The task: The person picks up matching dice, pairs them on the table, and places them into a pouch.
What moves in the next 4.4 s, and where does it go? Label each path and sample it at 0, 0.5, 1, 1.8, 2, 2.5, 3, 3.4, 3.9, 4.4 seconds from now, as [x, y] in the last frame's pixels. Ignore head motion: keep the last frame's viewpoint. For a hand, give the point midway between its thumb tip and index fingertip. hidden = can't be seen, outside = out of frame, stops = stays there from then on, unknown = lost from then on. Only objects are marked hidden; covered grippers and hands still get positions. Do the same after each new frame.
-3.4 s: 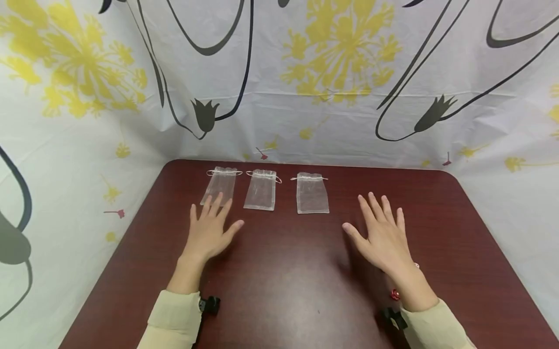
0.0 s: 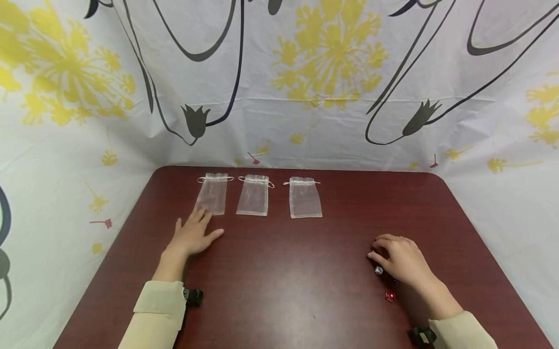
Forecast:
small blue die: [372, 251] [372, 250] [366, 243] [341, 237] [324, 237] [289, 241] [279, 260] [272, 264] [273, 250] [275, 251]
right hand: [376, 251] [376, 251] [371, 245] [345, 238] [328, 238] [293, 243] [285, 261] [278, 267] [279, 253] [296, 240]

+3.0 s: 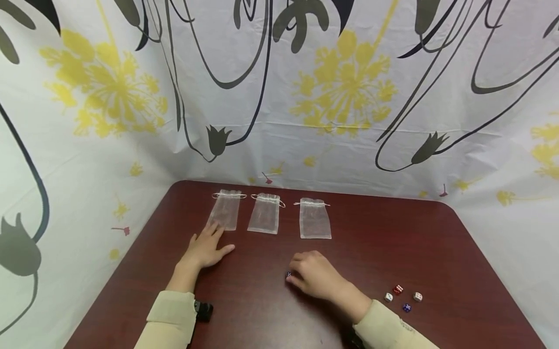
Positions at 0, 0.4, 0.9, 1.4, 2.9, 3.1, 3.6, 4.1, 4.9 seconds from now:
right hand: [294, 277] [286, 282] [288, 269] [306, 257] [401, 252] [403, 255] [395, 279] [404, 293] [410, 304]

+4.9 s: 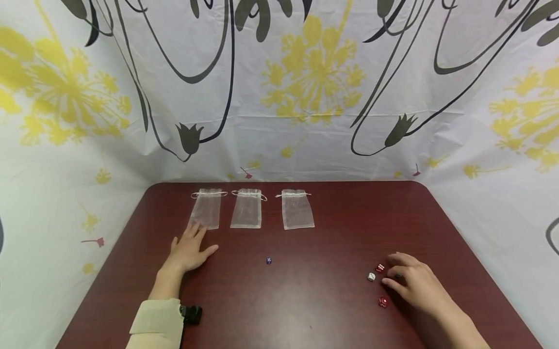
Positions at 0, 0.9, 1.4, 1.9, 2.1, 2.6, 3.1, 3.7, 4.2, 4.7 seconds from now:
small blue die: hidden hidden hidden [318, 237] [306, 237] [288, 256] [289, 260] [291, 266] stops
right hand: [391, 282] [393, 260] [373, 241] [322, 239] [311, 238] [295, 260] [291, 267] [291, 236] [294, 224] [298, 225]

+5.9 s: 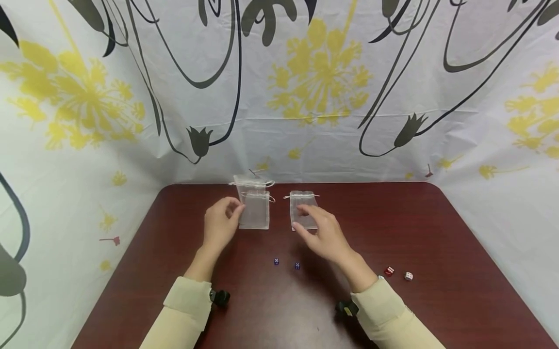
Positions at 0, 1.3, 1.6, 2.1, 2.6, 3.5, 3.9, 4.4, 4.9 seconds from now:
sheer white drawstring pouch: [252, 196] [276, 221] [280, 218] [282, 219] [280, 223] [278, 219] [272, 218] stops
left hand: [246, 206] [267, 223] [262, 205] [274, 206] [272, 215] [268, 211] [261, 210] stops
right hand: [300, 217] [292, 211] [297, 210] [300, 211] [301, 210] [297, 213] [294, 219] [286, 234] [281, 246]

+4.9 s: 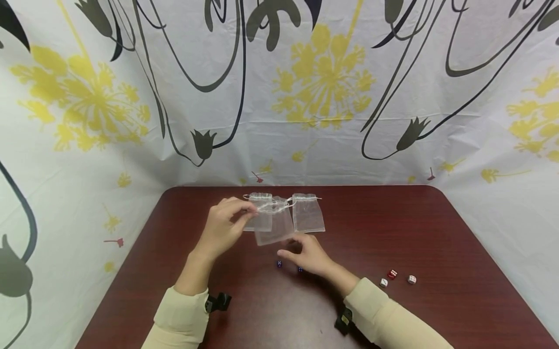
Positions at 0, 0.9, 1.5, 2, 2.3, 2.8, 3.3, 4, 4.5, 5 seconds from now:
small blue die: [279, 265] [280, 261] [292, 245] [306, 215] [311, 205] [310, 195] [287, 204] [272, 251] [259, 247] [255, 247]
sheer white drawstring pouch: [273, 222] [274, 223] [271, 225] [270, 227] [271, 229] [273, 232] [284, 233] [281, 233] [266, 229] [262, 228]
left hand: [261, 213] [262, 215] [259, 215] [260, 217] [262, 219] [266, 221] [278, 221] [273, 220] [257, 219] [250, 218]
right hand: [284, 248] [284, 263] [295, 245] [308, 217] [313, 207] [311, 199] [289, 206] [290, 206] [308, 213] [312, 222]

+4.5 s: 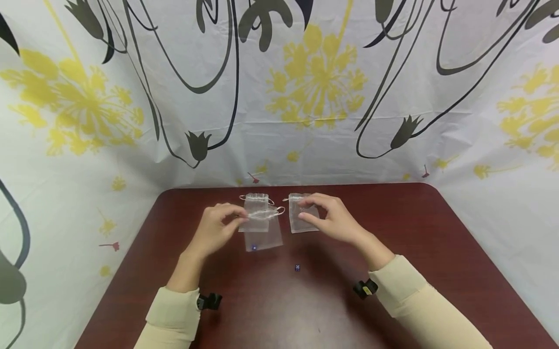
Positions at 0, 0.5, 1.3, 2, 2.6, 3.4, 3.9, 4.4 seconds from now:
small blue die: [254, 247] [250, 247] [251, 249] [250, 250] [256, 250] [263, 251] [262, 251] [269, 246]
small blue die: [297, 267] [297, 267] [297, 267] [298, 256] [306, 204] [277, 211] [272, 251] [280, 244]
sheer white drawstring pouch: [262, 229] [258, 229] [259, 231] [259, 232] [265, 233] [272, 234] [269, 234] [274, 228]
left hand: [253, 219] [246, 218] [249, 222] [250, 222] [256, 222] [264, 223] [263, 222] [256, 213]
right hand: [303, 212] [308, 221] [298, 259] [301, 257] [307, 208] [280, 213] [283, 220] [293, 219]

